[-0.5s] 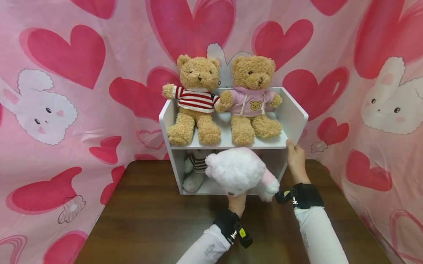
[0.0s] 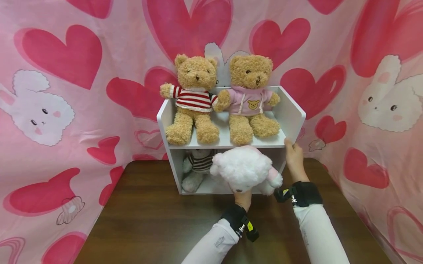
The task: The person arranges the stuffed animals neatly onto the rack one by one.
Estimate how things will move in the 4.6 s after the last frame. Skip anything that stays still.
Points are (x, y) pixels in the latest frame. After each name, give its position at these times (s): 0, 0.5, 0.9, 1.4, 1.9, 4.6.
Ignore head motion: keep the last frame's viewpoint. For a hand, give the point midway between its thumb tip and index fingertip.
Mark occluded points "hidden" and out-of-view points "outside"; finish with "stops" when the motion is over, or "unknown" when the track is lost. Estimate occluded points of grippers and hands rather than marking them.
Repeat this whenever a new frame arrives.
left hand: (248, 178) (232, 170) (238, 167) (243, 165) (245, 162) unknown

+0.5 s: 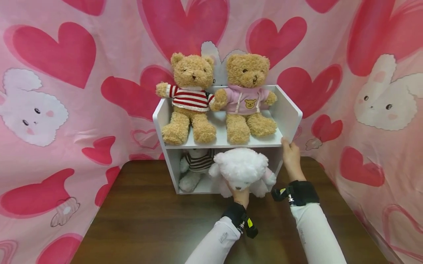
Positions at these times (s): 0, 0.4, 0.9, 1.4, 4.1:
left hand: (229, 170) (235, 167) (240, 165) (242, 161) unknown

